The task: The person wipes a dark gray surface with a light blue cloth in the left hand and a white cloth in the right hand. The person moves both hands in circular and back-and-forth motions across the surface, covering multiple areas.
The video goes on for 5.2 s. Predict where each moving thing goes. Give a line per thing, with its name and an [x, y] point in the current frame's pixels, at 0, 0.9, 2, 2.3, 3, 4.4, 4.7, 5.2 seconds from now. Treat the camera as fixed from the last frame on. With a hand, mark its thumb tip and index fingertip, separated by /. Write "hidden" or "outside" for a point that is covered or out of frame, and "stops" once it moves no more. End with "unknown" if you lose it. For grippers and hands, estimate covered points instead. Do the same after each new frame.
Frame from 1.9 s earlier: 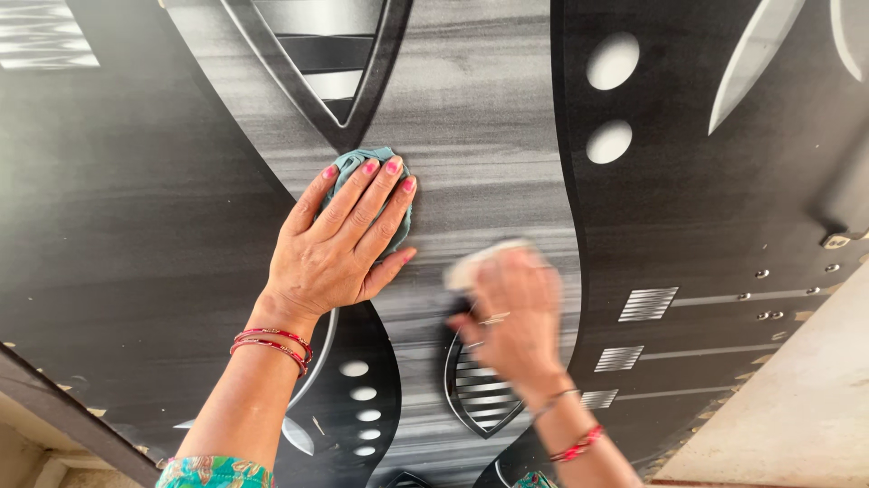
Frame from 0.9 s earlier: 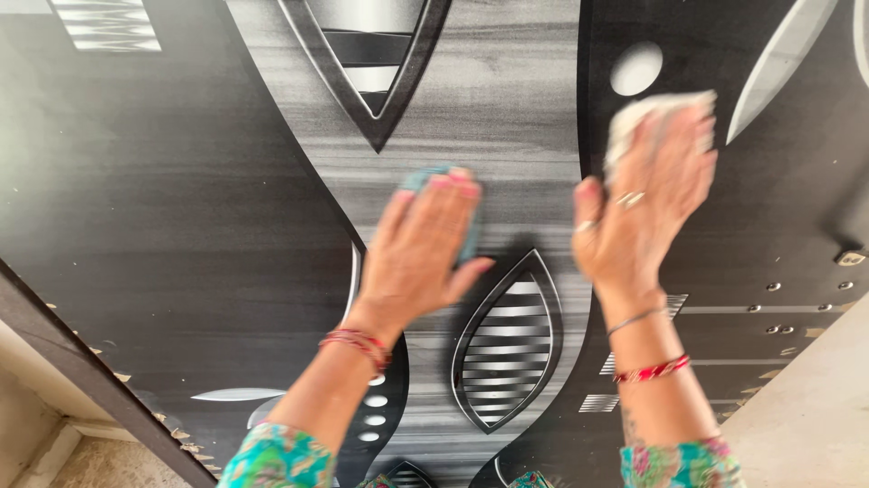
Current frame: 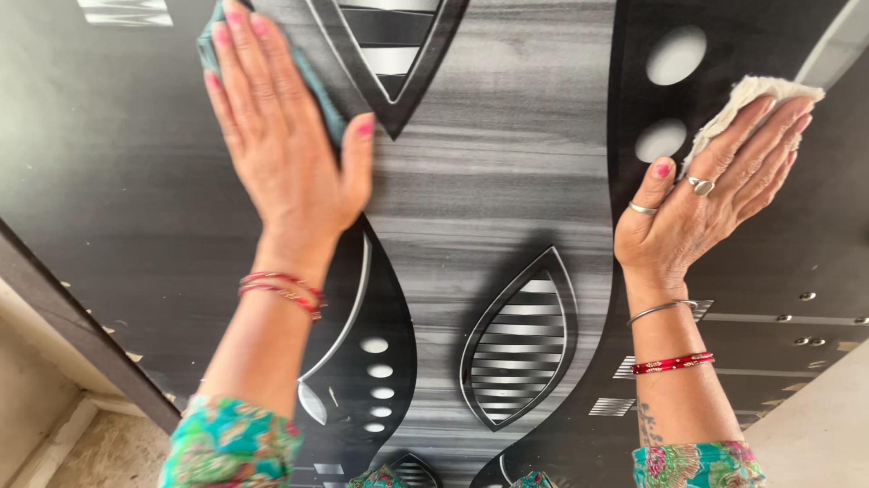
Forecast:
light blue cloth: [269, 70] [279, 61] [299, 294] [374, 245] [417, 247] [392, 181] [393, 184] [398, 187]
white cloth: [747, 122] [736, 122] [726, 128] [723, 130] [662, 150] [642, 88] [539, 318] [660, 145]
left hand: [372, 108]/[256, 12] [388, 103]/[269, 28] [360, 338]/[313, 279] [422, 300]/[396, 223] [423, 315]/[449, 234] [456, 251]/[426, 154] [455, 251]/[427, 157] [457, 257]/[436, 161]

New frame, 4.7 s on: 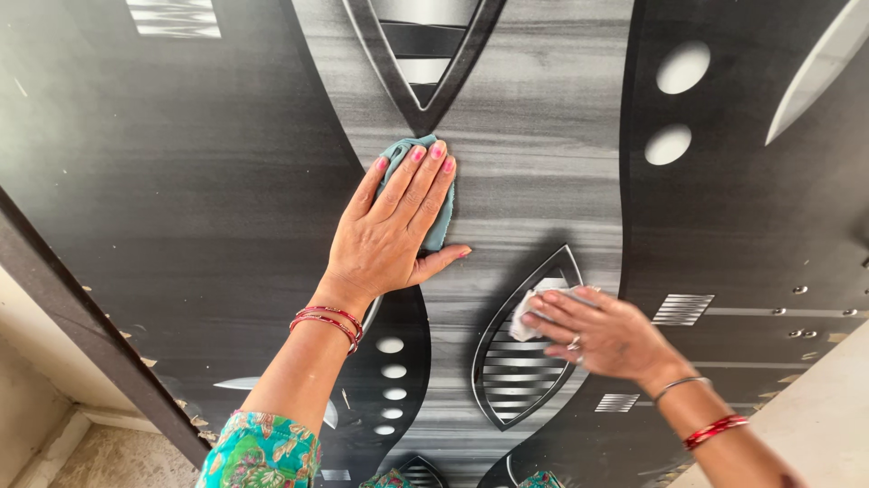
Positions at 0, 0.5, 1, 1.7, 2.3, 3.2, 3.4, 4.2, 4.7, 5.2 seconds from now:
light blue cloth: [417, 184] [421, 187] [484, 181] [498, 150] [526, 134] [551, 86] [573, 89] [566, 252] [352, 292] [558, 281]
white cloth: [549, 312] [661, 148] [551, 205] [573, 180] [599, 174] [680, 99] [780, 72] [636, 277] [435, 284] [638, 281]
left hand: [473, 246]/[449, 159] [475, 252]/[457, 163] [548, 254]/[543, 170] [569, 218]/[565, 147] [586, 211]/[597, 141] [609, 179]/[611, 76] [641, 181]/[619, 62] [567, 303]/[595, 252] [415, 328]/[366, 277] [575, 343]/[590, 276]
right hand: [539, 343]/[519, 305] [583, 206]/[672, 135] [595, 249]/[664, 179] [610, 239]/[664, 185] [604, 244]/[645, 195] [603, 173]/[656, 89] [692, 122]/[774, 44] [572, 298]/[633, 266] [410, 338]/[412, 287] [583, 313]/[639, 275]

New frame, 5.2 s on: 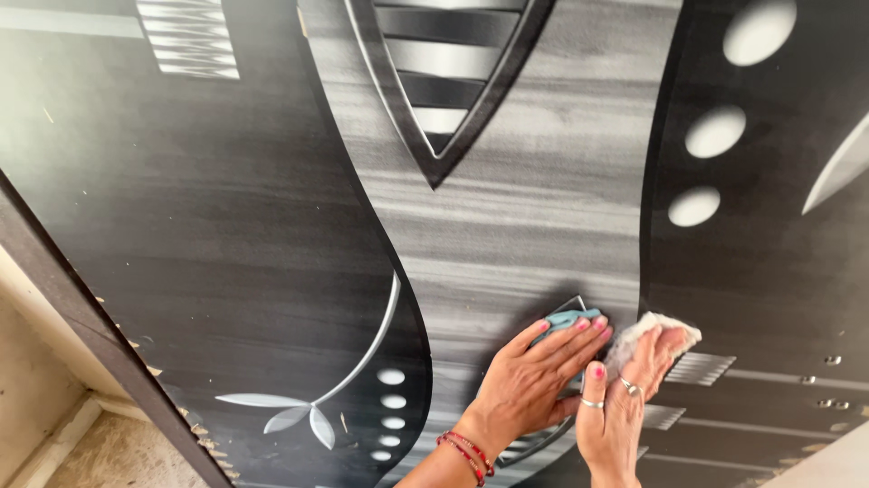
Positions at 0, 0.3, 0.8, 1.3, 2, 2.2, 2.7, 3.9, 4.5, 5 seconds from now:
light blue cloth: [570, 329] [440, 326] [333, 342] [325, 342] [447, 340] [484, 311] [687, 198] [263, 192] [581, 284] [314, 314]
white cloth: [654, 339] [637, 353] [363, 249] [453, 188] [587, 235] [565, 303] [833, 179] [688, 314] [679, 306] [666, 308]
left hand: [583, 397]/[604, 329] [496, 373]/[470, 309] [411, 380]/[332, 326] [414, 382]/[320, 325] [511, 406]/[467, 324] [542, 395]/[510, 303] [699, 345]/[726, 193] [390, 241]/[249, 154] [633, 388]/[613, 270] [403, 343]/[311, 296]
right hand: [594, 367]/[656, 333] [545, 366]/[616, 343] [346, 309]/[330, 254] [413, 275]/[409, 207] [532, 303]/[545, 245] [547, 347]/[528, 308] [739, 221]/[817, 165] [632, 328]/[693, 308] [617, 328]/[678, 304] [625, 329]/[666, 299]

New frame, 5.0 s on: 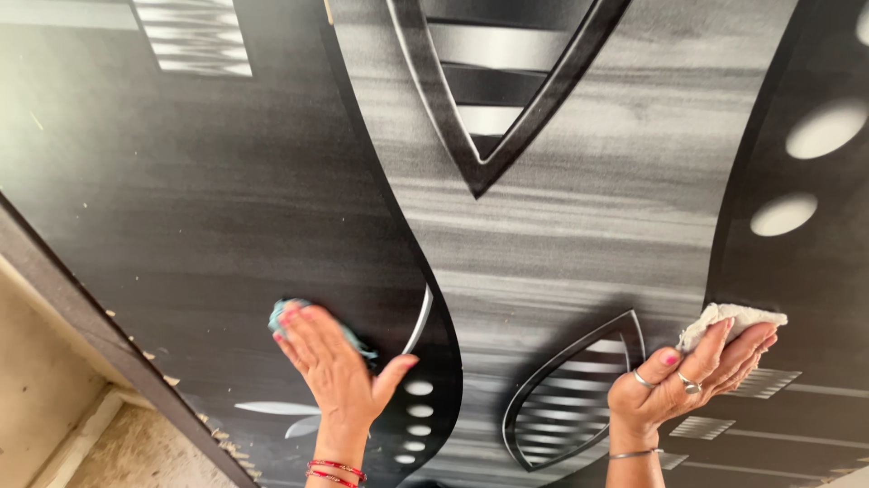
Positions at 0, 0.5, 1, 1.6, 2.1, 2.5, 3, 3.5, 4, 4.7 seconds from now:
light blue cloth: [318, 331] [525, 367] [320, 354] [383, 224] [361, 255] [505, 290] [510, 293] [507, 296] stops
white cloth: [729, 325] [718, 329] [717, 344] [515, 285] [557, 256] [691, 223] [621, 357] [853, 177] [742, 314] [699, 391]
left hand: [418, 359]/[313, 308] [567, 422]/[551, 358] [401, 383]/[323, 330] [480, 285]/[410, 189] [458, 290]/[373, 220] [574, 352]/[536, 269] [569, 343]/[547, 278] [573, 348]/[545, 280] stops
right hand: [678, 349]/[729, 315] [667, 349]/[714, 316] [668, 362]/[713, 332] [474, 333]/[468, 293] [515, 320]/[502, 276] [628, 299]/[636, 237] [592, 392]/[583, 349] [741, 259]/[824, 182] [675, 368]/[702, 319] [612, 392]/[701, 386]

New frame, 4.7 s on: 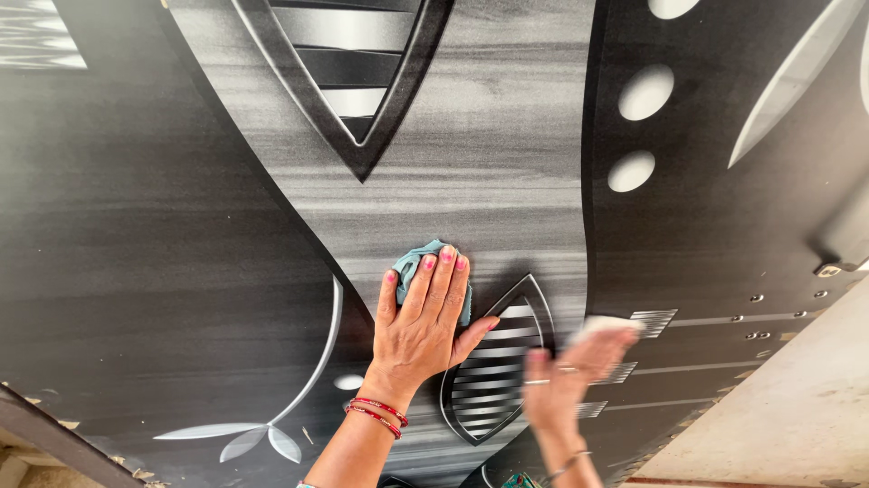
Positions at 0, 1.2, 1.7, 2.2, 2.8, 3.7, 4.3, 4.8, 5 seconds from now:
light blue cloth: [432, 277] [383, 353] [267, 375] [392, 305] [317, 189] [690, 251] [563, 129] [255, 302] [262, 336]
white cloth: [606, 333] [492, 338] [339, 345] [651, 283] [470, 202] [722, 282] [651, 144] [377, 77] [329, 310]
left hand: [496, 318]/[461, 257] [448, 413]/[405, 338] [354, 410]/[275, 359] [485, 352]/[412, 278] [447, 272]/[349, 147] [690, 375]/[737, 264] [625, 262]/[608, 96] [356, 333]/[262, 267] [352, 371]/[270, 311]
right hand: [537, 349]/[606, 329] [422, 371]/[482, 333] [330, 393]/[315, 347] [577, 306]/[661, 270] [417, 267]/[435, 198] [604, 308]/[688, 288] [555, 214]/[634, 141] [333, 191]/[327, 93] [330, 370]/[286, 328]

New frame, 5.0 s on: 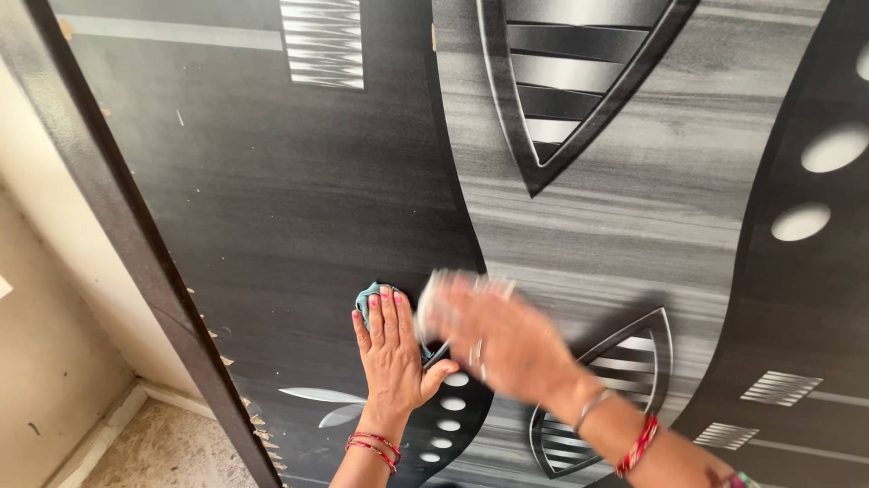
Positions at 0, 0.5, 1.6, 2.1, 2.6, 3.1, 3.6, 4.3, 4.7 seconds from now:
light blue cloth: [388, 314] [394, 324] [559, 210] [650, 303] [777, 284] [598, 309] [386, 312] [632, 324] [442, 306]
white cloth: [459, 301] [595, 118] [617, 362] outside [800, 359] [705, 357] [462, 324] [716, 351] [529, 300]
left hand: [458, 361]/[396, 295] [460, 352]/[398, 303] [629, 296]/[606, 196] [640, 382]/[687, 311] [740, 374]/[815, 298] [622, 385]/[639, 304] [458, 366]/[401, 299] [678, 417]/[671, 319] [519, 367]/[453, 286]
right hand: [450, 353]/[426, 309] [529, 219]/[539, 144] [605, 391]/[594, 351] [785, 228]/[845, 162] [729, 389]/[783, 355] [615, 365]/[698, 349] [455, 366]/[449, 321] [645, 366]/[717, 341] [489, 340]/[504, 301]

